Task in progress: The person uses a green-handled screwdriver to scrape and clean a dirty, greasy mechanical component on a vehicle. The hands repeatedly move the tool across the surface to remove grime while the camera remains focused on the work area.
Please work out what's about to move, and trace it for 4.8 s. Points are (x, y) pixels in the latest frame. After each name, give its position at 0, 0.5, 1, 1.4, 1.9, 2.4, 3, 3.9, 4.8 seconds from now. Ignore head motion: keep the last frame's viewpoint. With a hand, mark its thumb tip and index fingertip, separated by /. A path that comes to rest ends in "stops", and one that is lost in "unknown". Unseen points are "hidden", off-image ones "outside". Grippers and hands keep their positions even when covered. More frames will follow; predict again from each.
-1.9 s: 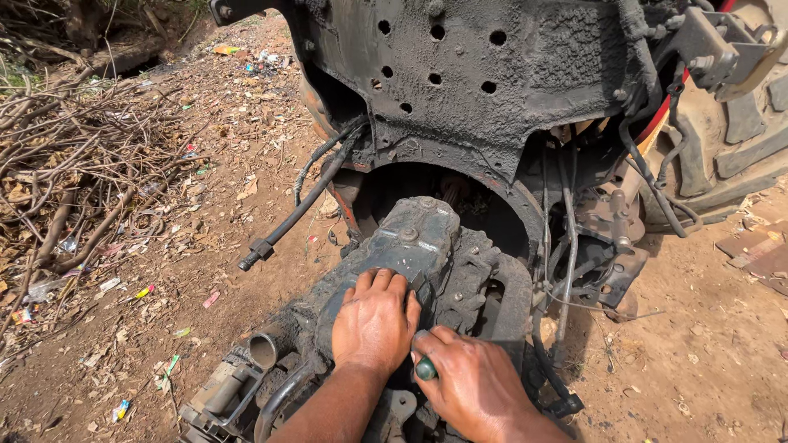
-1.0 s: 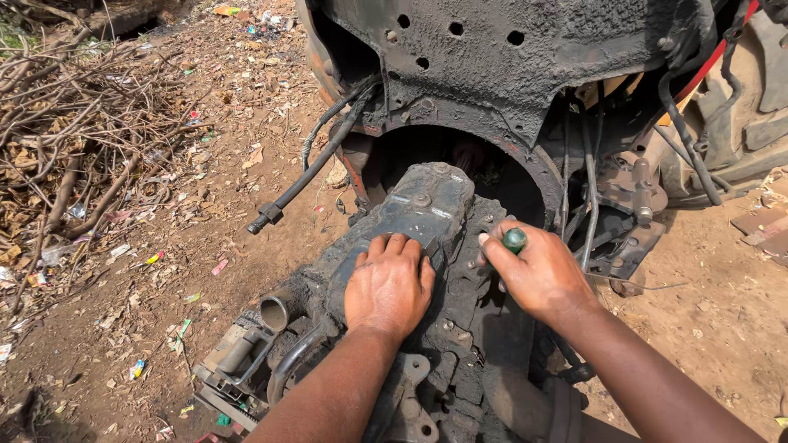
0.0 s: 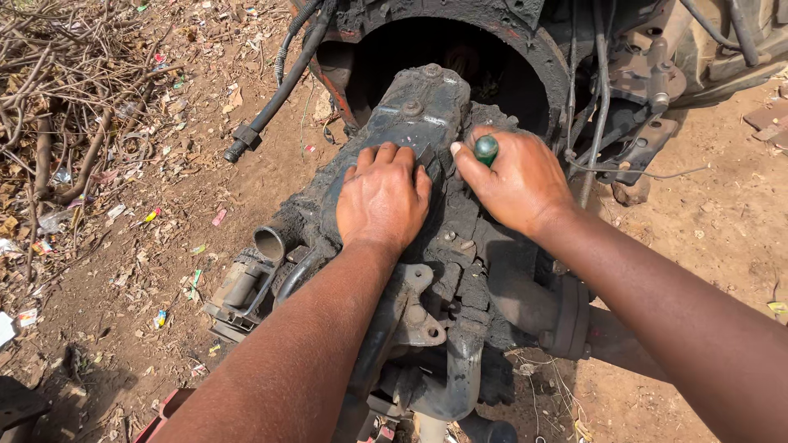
green-handled screwdriver: (485, 151) (491, 133) (519, 132) (505, 138) (523, 132) (513, 153) (512, 142) (571, 200) (514, 212)
left hand: (424, 171)/(407, 164) (424, 173)/(408, 168) (424, 177)/(409, 171) (424, 180)/(408, 174) (425, 185)/(409, 182) stops
right hand: (463, 141)/(486, 164) (462, 137)/(478, 158) (478, 123)/(486, 156) (477, 127)/(483, 159) (487, 134)/(495, 168) (476, 146)/(492, 175) (471, 140)/(486, 174) (575, 170)/(559, 200) (519, 187)/(506, 212)

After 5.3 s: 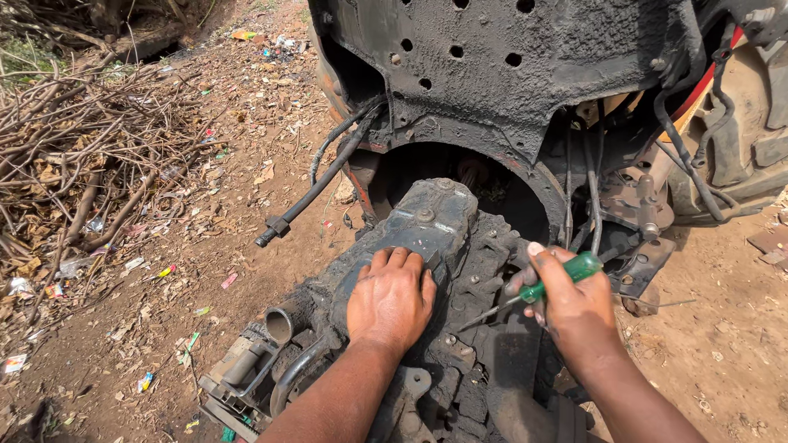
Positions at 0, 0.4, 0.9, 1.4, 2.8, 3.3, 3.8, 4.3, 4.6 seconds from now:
green-handled screwdriver: (534, 292) (507, 311) (508, 341) (522, 332) (516, 371) (532, 344) (547, 353) (507, 339) (504, 324)
right hand: (526, 251)/(515, 277) (468, 308)/(473, 343) (477, 321)/(493, 355) (483, 324)/(477, 351) (506, 343)/(489, 356) (498, 330)/(485, 353) (489, 325)/(480, 356) (469, 321)/(471, 350) (478, 302)/(479, 332)

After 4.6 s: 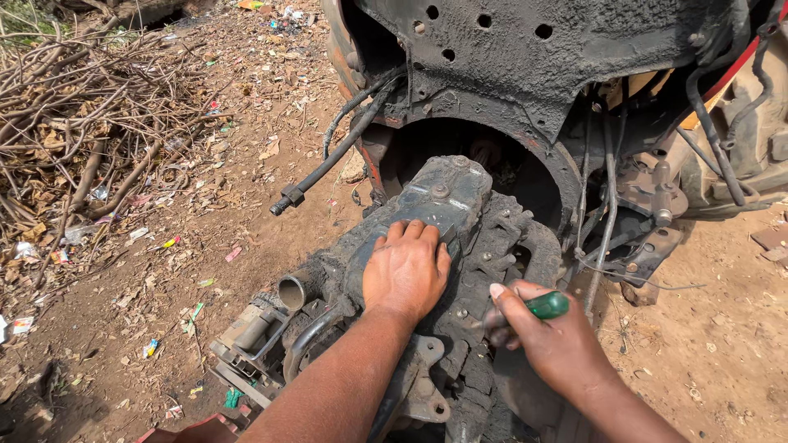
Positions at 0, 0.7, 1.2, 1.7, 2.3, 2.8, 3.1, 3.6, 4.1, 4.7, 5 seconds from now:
green-handled screwdriver: (529, 310) (533, 326) (530, 360) (536, 370) (548, 335) (523, 316) (519, 306) (532, 308) (523, 316) (526, 343) (522, 436)
right hand: (504, 288)/(502, 318) (482, 307)/(501, 338) (504, 347)/(508, 365) (505, 332)/(485, 345) (523, 308)/(508, 326) (496, 292)/(489, 324) (502, 284)/(496, 315) (518, 289)/(508, 310) (500, 289)/(497, 323) (488, 332)/(503, 358) (492, 412)/(501, 421)

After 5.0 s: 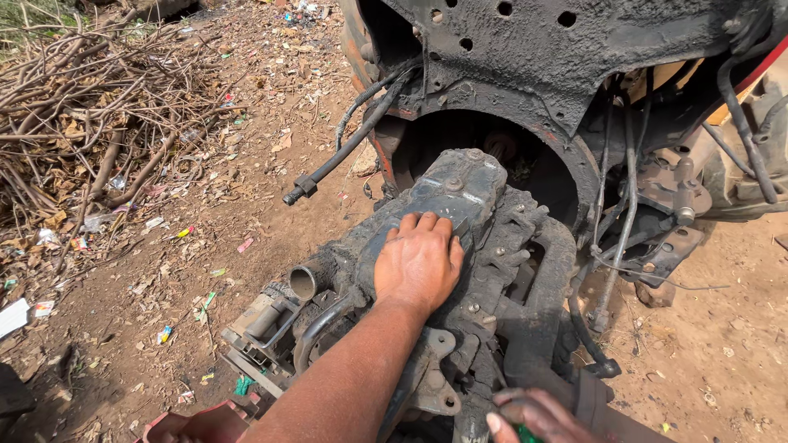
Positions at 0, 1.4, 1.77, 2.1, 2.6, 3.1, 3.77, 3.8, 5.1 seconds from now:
green-handled screwdriver: (524, 432) (495, 436) outside (494, 404) (520, 375) (555, 330) (533, 348) (544, 351) (552, 367)
right hand: (495, 407)/(503, 416) (480, 404)/(482, 409) (488, 409)/(488, 414) (475, 380)/(479, 378) (497, 347)/(500, 342) (526, 332)/(537, 332) (512, 345)/(517, 333) (513, 342)/(519, 333) (532, 365)/(534, 361)

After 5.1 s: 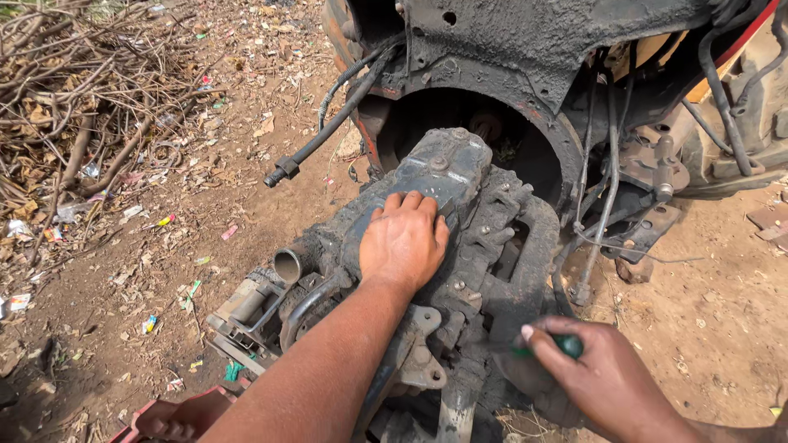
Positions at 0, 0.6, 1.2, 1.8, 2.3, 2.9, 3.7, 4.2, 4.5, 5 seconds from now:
green-handled screwdriver: (542, 347) (549, 386) (518, 424) (540, 360) (539, 334) (553, 340) (538, 351) (518, 332) (527, 325) (529, 297)
right hand: (523, 345)/(524, 342) (525, 392)/(523, 384) (506, 384)/(509, 384) (517, 334)/(531, 336) (520, 327)/(535, 330) (524, 333)/(534, 333) (518, 327)/(518, 337) (506, 313)/(515, 333) (506, 301)/(517, 323) (505, 294)/(516, 298)

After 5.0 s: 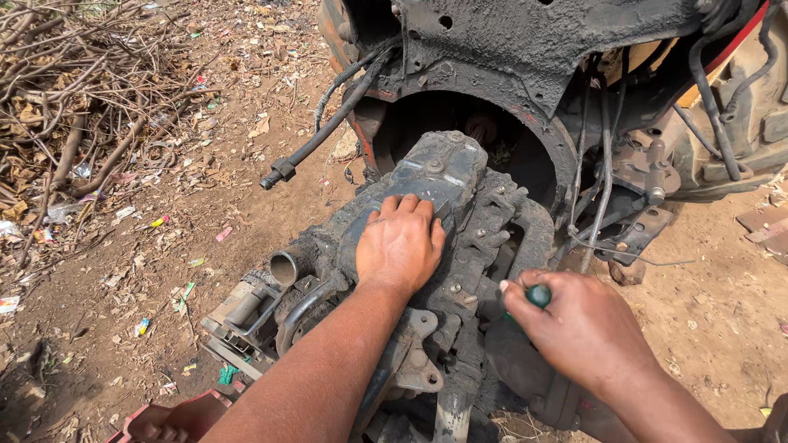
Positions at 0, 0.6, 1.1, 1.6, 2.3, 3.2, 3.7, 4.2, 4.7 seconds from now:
green-handled screwdriver: (531, 299) (512, 289) (496, 280) (486, 301) (505, 284) (566, 310) (556, 298) (599, 269) (574, 149)
left hand: (439, 226)/(426, 219) (441, 217)/(427, 209) (435, 214)/(420, 204) (437, 217)/(420, 208) (441, 225)/(427, 216) (451, 225)/(436, 222) (451, 230)/(435, 225) (452, 249)/(438, 238) (452, 251)/(439, 242)
right hand: (507, 297)/(518, 301) (488, 279)/(502, 283) (471, 281)/(486, 278) (476, 278)/(487, 286) (486, 279)/(499, 307) (541, 281)/(536, 296) (534, 277)/(526, 290) (569, 267)/(569, 259) (560, 131)/(559, 149)

